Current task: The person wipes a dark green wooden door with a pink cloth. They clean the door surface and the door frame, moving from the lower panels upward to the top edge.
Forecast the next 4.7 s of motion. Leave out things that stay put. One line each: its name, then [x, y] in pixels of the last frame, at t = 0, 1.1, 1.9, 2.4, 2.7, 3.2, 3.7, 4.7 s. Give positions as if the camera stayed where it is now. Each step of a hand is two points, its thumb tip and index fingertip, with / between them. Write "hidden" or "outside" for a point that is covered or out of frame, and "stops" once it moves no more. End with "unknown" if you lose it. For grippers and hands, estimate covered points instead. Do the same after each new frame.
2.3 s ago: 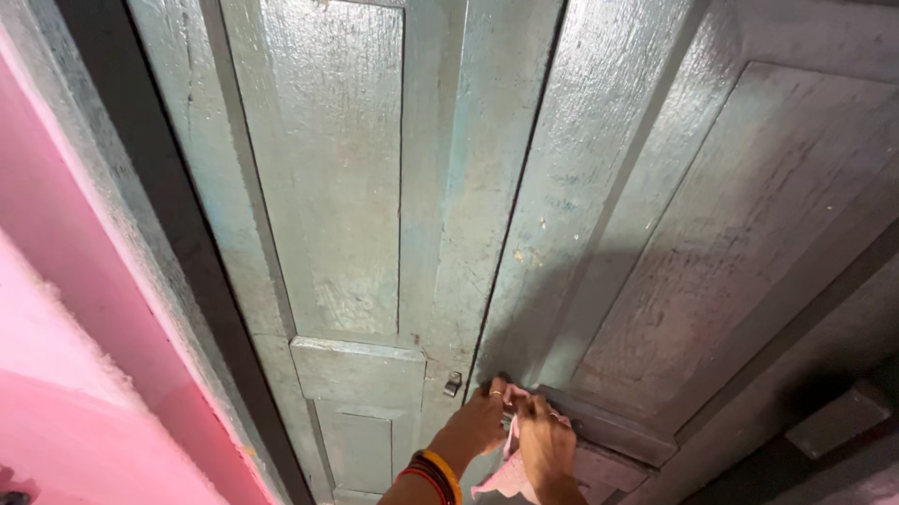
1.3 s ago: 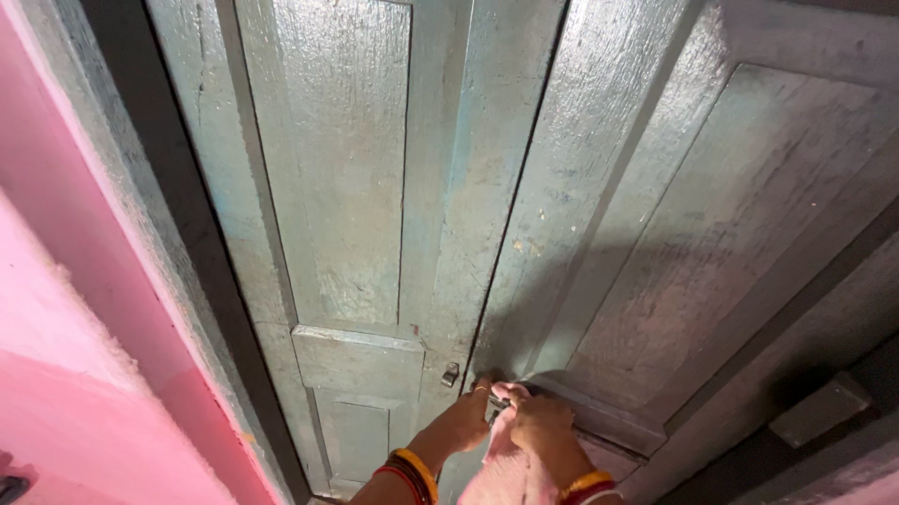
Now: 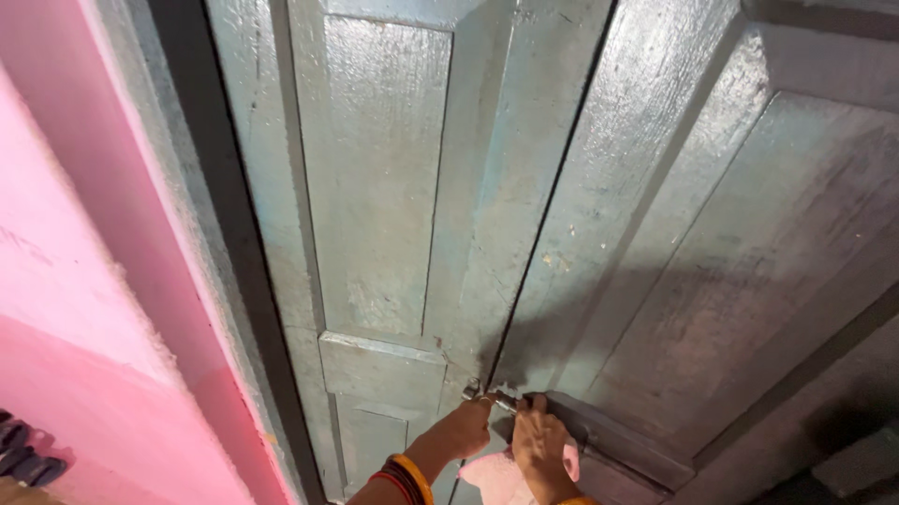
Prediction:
pink cloth: [500, 476] [544, 350] [486, 231] [385, 151] [320, 99] [240, 32] outside outside
dark green wooden door leaf: [386, 238] [398, 135] outside outside outside outside hidden hidden
left hand: [479, 424]/[494, 394] [492, 261]/[513, 196] [403, 49]/outside outside outside outside outside outside
right hand: [526, 420]/[526, 410] [559, 253]/[570, 242] outside outside outside outside outside outside

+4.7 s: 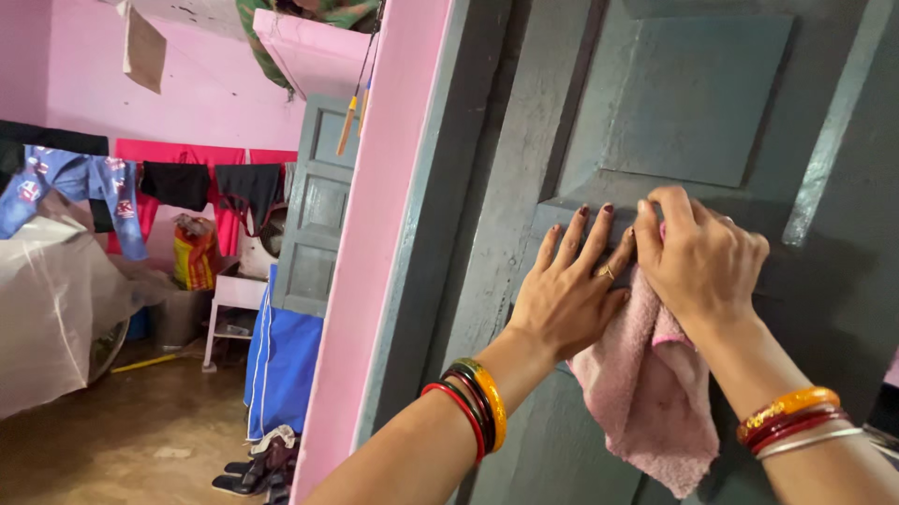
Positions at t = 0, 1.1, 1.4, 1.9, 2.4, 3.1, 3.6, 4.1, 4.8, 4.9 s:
pink cloth: [649, 382] [634, 215] [637, 213] [653, 212] [624, 205] [587, 166] [595, 182] [649, 114] [589, 107] [576, 124]
left hand: [627, 295]/[631, 228] [600, 221]/[599, 178] [601, 234]/[595, 188] [606, 239]/[588, 187] [565, 240]/[566, 187] [538, 231]/[531, 169] [563, 212]/[553, 181] [564, 156]/[573, 91] [566, 145]/[567, 90] [565, 153]/[567, 94]
right hand: [648, 206]/[661, 205] [622, 218]/[634, 201] [616, 207]/[665, 166] [679, 157]/[699, 124] [655, 170]/[668, 137] [566, 179]/[625, 128] [597, 165]/[611, 111] [669, 87]/[740, 48] [598, 96]/[617, 51] [591, 121]/[597, 71]

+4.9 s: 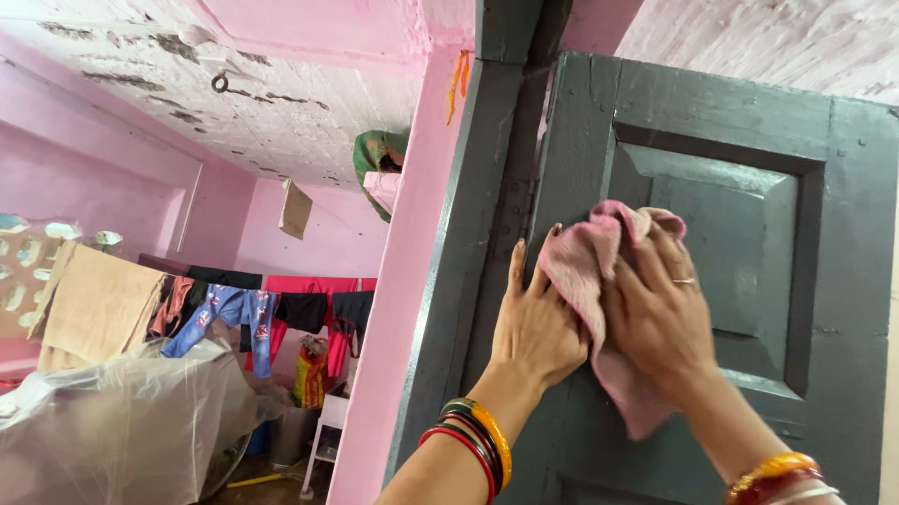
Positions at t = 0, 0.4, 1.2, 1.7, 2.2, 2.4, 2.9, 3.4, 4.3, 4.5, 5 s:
pink cloth: [601, 288] [597, 266] [541, 242] [524, 122] [508, 128] [509, 136] [508, 163] [512, 255] [524, 117] stops
left hand: [592, 316]/[587, 261] [597, 318]/[593, 256] [523, 262]/[493, 205] [505, 243]/[484, 187] [485, 236]/[469, 186] [479, 233]/[464, 185] [479, 232]/[463, 183] [476, 231]/[459, 183] [490, 238]/[477, 192] stops
right hand: [617, 283]/[612, 240] [602, 277]/[610, 225] [517, 270]/[514, 233] [519, 107]/[539, 58] [512, 97]/[514, 61] [510, 116]/[513, 83] [512, 127]/[508, 111] [509, 197]/[497, 176] [531, 114]/[532, 78] [533, 101]/[534, 60] [535, 95]/[541, 66]

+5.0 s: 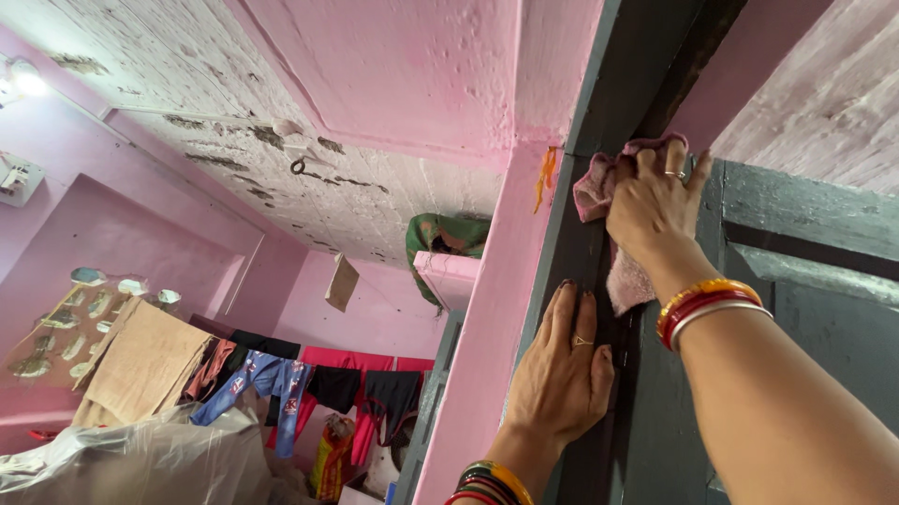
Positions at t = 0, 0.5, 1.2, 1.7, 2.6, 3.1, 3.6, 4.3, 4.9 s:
pink cloth: [615, 217] [592, 281] [582, 275] [637, 277] [638, 341] [612, 217] [601, 434] [639, 346] [639, 240]
left hand: [603, 349]/[585, 295] [588, 341]/[568, 283] [581, 347]/[564, 292] [592, 358]/[580, 290] [599, 306]/[584, 257] [603, 302]/[571, 244] [603, 319]/[585, 252] [617, 332]/[613, 286] [623, 335]/[619, 272]
right hand: [625, 196]/[629, 168] [615, 274]/[605, 236] [603, 296]/[595, 236] [646, 269]/[647, 242] [627, 361]/[625, 303] [633, 185]/[643, 144] [590, 379]/[596, 320] [650, 347]/[649, 292] [646, 250]/[683, 195]

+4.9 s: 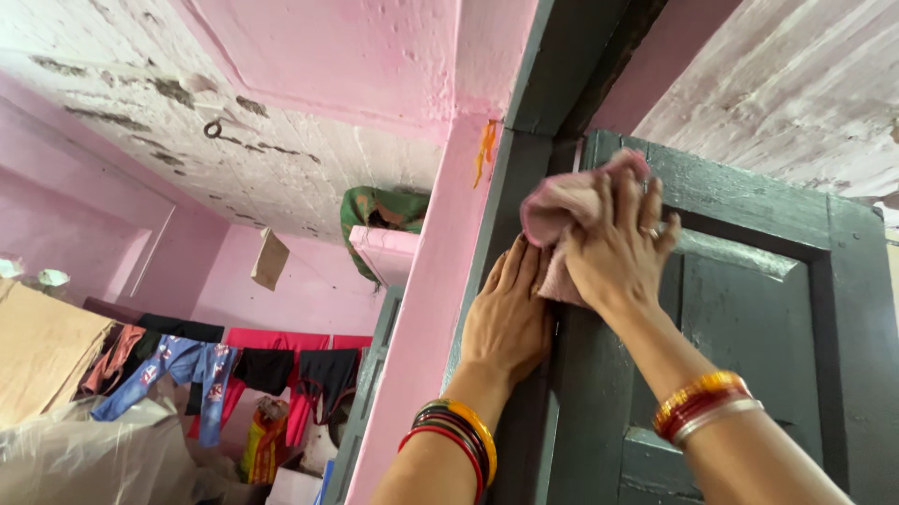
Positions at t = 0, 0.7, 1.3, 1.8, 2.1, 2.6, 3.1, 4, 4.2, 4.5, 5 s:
pink cloth: [569, 217] [777, 214] [703, 198] [720, 205] [648, 182] [794, 235] [629, 154] [720, 204] [764, 218] [616, 181] [697, 180]
left hand: [550, 304]/[547, 246] [569, 235]/[548, 183] [592, 230]/[564, 176] [615, 230]/[580, 163] [630, 252]/[576, 168] [620, 244]/[570, 162] [613, 242]/[565, 161] [617, 236]/[569, 164] [608, 234]/[561, 165] stops
right hand: [574, 226]/[607, 175] [748, 184]/[766, 147] [712, 173]/[721, 125] [697, 211]/[709, 162] [646, 186]/[638, 143] [757, 236]/[786, 199] [607, 147]/[611, 103] [683, 195]/[689, 153] [739, 183]/[790, 180] [606, 186]/[602, 140] [665, 152]/[701, 127]

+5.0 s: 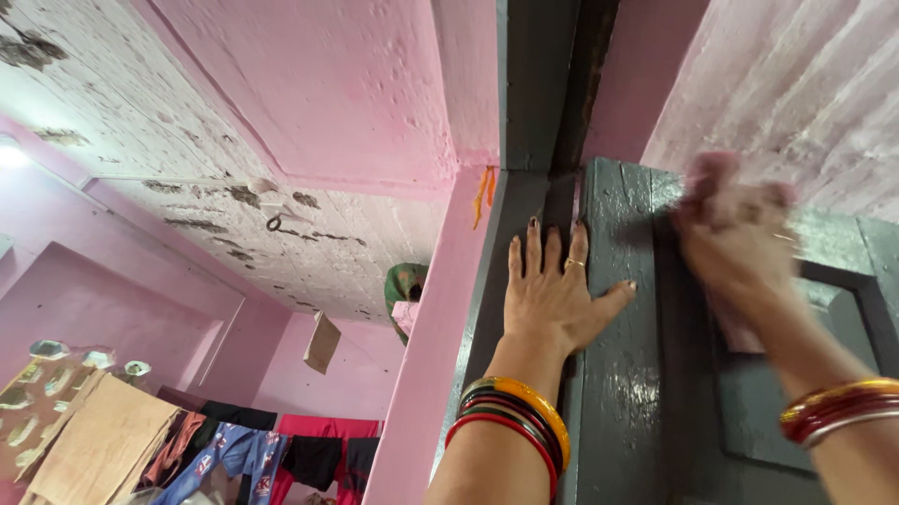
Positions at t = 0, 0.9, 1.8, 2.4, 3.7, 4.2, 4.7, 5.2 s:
pink cloth: [728, 224] [877, 284] [767, 272] [681, 305] [594, 353] [569, 297] [560, 280] [556, 410]
left hand: [632, 289]/[573, 224] [630, 287]/[572, 224] [621, 294]/[574, 244] [609, 300]/[570, 253] [496, 311]/[483, 262] [500, 322]/[481, 265] [490, 306]/[479, 261] [483, 298]/[470, 265]
right hand: [683, 197]/[722, 169] [821, 234]/[833, 211] [734, 282]/[734, 240] [678, 306]/[668, 249] [553, 288]/[520, 292] [531, 240]/[534, 210] [545, 209]/[544, 177] [531, 321]/[522, 286]

